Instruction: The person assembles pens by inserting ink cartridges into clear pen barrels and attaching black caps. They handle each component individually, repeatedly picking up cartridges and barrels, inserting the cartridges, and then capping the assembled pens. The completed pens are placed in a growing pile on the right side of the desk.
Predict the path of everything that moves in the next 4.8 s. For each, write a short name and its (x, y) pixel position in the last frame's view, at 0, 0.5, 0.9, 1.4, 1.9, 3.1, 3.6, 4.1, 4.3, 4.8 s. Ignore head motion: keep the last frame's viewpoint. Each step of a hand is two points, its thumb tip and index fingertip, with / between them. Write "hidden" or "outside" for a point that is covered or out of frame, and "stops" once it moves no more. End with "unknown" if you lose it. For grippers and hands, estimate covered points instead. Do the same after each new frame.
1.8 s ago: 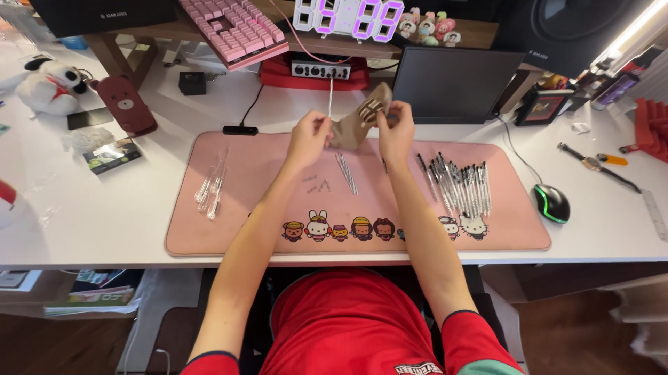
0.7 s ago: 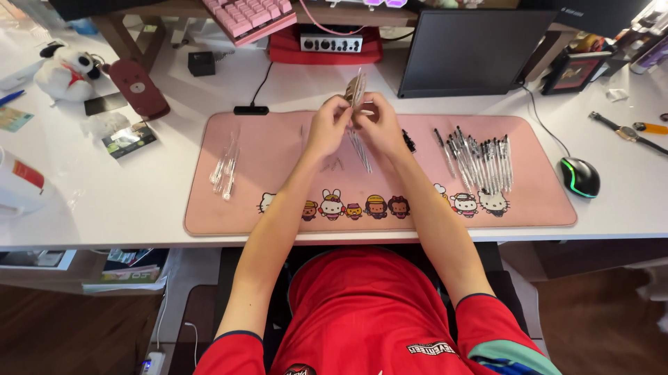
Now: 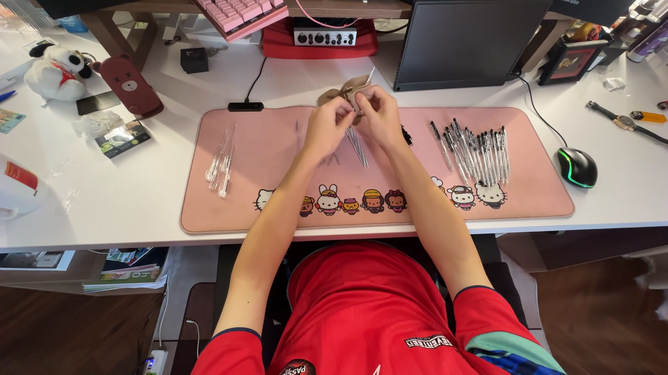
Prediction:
thin white ink cartridge: (363, 87) (366, 91) (363, 91) (362, 91) (364, 98) (357, 87) (384, 87) (385, 90) (386, 86) (376, 90)
clear pen barrel: (297, 132) (297, 132) (297, 132) (297, 132) (297, 132) hidden (298, 152) (317, 139) (328, 131) (334, 141)
left hand: (355, 115)/(354, 111) (353, 114)/(353, 112) (353, 114)/(352, 112) (353, 115)/(353, 113) (352, 115)/(353, 115) (345, 95)/(347, 102) (304, 115)/(290, 112) (318, 104)/(315, 107) (340, 105)/(340, 113) (350, 115)/(351, 123)
right hand: (354, 95)/(356, 104) (366, 84)/(365, 97) (362, 87)/(361, 101) (362, 88)/(362, 101) (376, 78)/(374, 90) (355, 97)/(350, 92) (391, 82)/(385, 78) (396, 81)/(405, 67) (397, 78)/(407, 66) (386, 80)/(395, 68)

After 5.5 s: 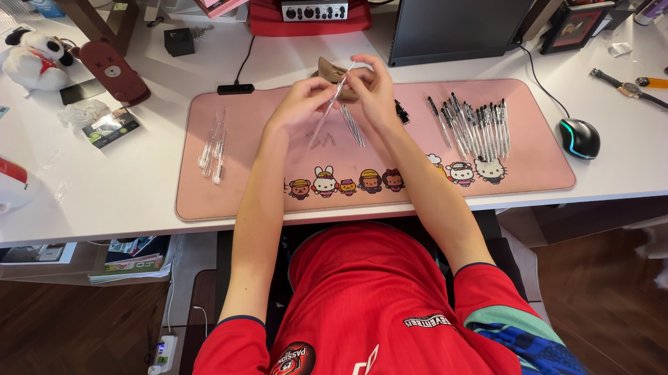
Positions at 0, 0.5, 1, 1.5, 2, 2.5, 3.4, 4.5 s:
brown cloth: (334, 76) (334, 76) (334, 76) (334, 76) (334, 76) (334, 76) (334, 76) (342, 64)
thin white ink cartridge: (342, 83) (325, 103) (314, 108) hidden hidden hidden hidden hidden
clear pen barrel: (325, 118) (321, 114) (314, 109) hidden hidden hidden hidden hidden
black pen cap: hidden hidden hidden hidden hidden (373, 75) (319, 63) hidden
left hand: (337, 86)/(339, 95) (331, 81)/(335, 88) (323, 76)/(324, 82) (291, 97)/(285, 96) (292, 97)/(283, 93) (327, 76)/(328, 76) (321, 72)/(321, 77) (339, 81)/(335, 86)
right hand: (349, 75)/(353, 62) (338, 82)/(334, 79) (334, 90)/(323, 74) (394, 83)/(395, 81) (412, 97)/(413, 97) (381, 75)/(381, 88) (349, 60)/(347, 63) (344, 69)/(341, 74)

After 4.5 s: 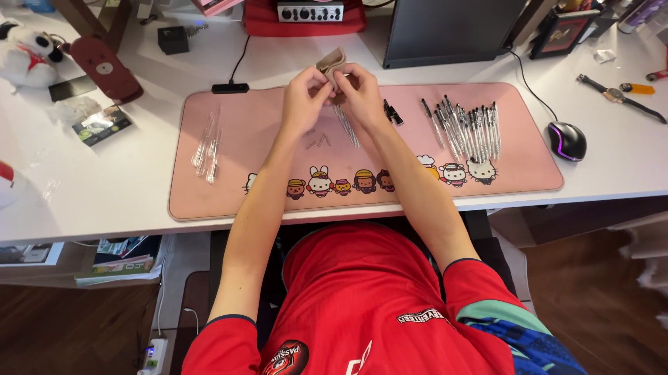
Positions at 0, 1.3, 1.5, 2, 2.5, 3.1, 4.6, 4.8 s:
black pen cap: hidden (319, 69) (316, 69) (319, 73) (324, 75) (329, 78) hidden hidden
left hand: (331, 84)/(327, 89) (324, 70)/(325, 70) (306, 62)/(311, 66) (327, 76)/(319, 71) (326, 74)/(329, 87) (335, 85)/(330, 91) (334, 83)/(328, 90) (332, 81)/(332, 91)
right hand: (336, 73)/(333, 78) (338, 72)/(342, 85) stops

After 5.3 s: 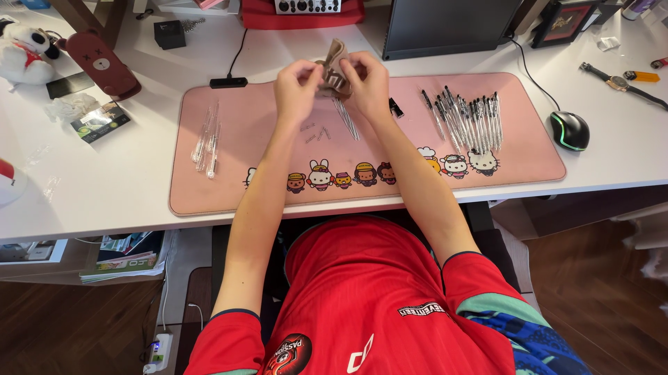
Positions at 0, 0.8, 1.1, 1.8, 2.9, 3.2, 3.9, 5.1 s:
black pen cap: (319, 64) (316, 51) (324, 59) (341, 68) (345, 65) (343, 67) (332, 75) (331, 79)
left hand: (320, 68)/(323, 74) (310, 60)/(313, 67) (318, 67)/(320, 74) (305, 76)/(296, 79) (334, 82)/(335, 78) (336, 84)/(338, 80) (333, 77)/(334, 77) (332, 74)/(333, 77)
right hand: (343, 62)/(343, 65) (370, 67)/(367, 54) (340, 65)/(342, 74) (348, 58)/(342, 54) (356, 50)/(356, 51) (355, 51)/(355, 53) (335, 64)/(337, 67) (335, 63)/(331, 71)

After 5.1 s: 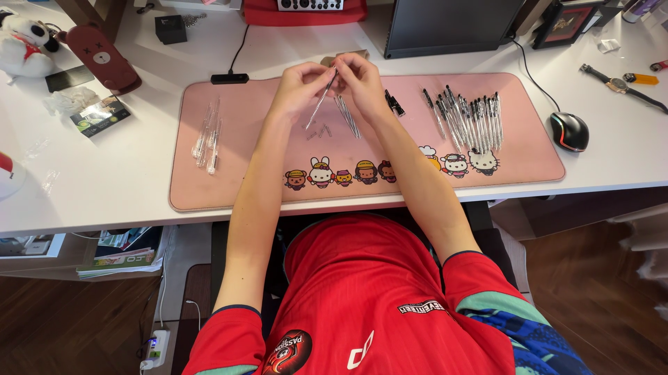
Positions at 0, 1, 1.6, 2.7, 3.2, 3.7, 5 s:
clear pen barrel: (319, 103) (318, 98) (322, 90) (326, 87) (337, 77) stops
black pen cap: (333, 77) (334, 65) (337, 63) (339, 61) (357, 50) stops
left hand: (334, 71)/(335, 74) (335, 74)/(337, 77) (333, 76)/(337, 79) (332, 68)/(339, 81) (313, 49)/(335, 79) (334, 76)/(337, 77) (337, 77)/(338, 80)
right hand: (337, 61)/(333, 69) (338, 61)/(335, 49) (342, 58)/(345, 51) (338, 61)/(347, 49) (354, 51)/(372, 33) (357, 52)/(365, 38) (355, 53)/(364, 37)

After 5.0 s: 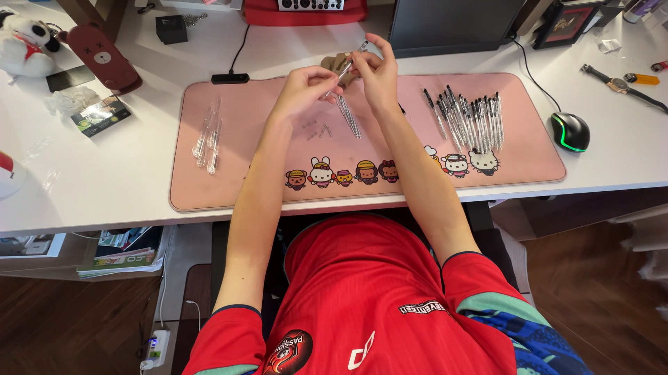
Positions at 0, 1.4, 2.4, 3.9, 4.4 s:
brown cloth: (337, 66) (337, 66) (337, 66) (332, 64) (367, 53)
clear pen barrel: (339, 77) (328, 82) (413, 96) (436, 118) (436, 118)
black pen cap: (358, 52) (351, 63) (403, 78) (425, 98) (425, 98)
clear pen barrel: (215, 145) (215, 145) (215, 145) (212, 122) (341, 52)
left hand: (338, 78)/(339, 81) (328, 64)/(339, 75) (326, 67)/(326, 68) (211, 158)/(219, 161) (335, 63)/(332, 73)
right hand: (356, 53)/(365, 38) (349, 55)/(348, 67) (423, 112)/(425, 115) (348, 70)/(349, 66) (384, 41)/(380, 45)

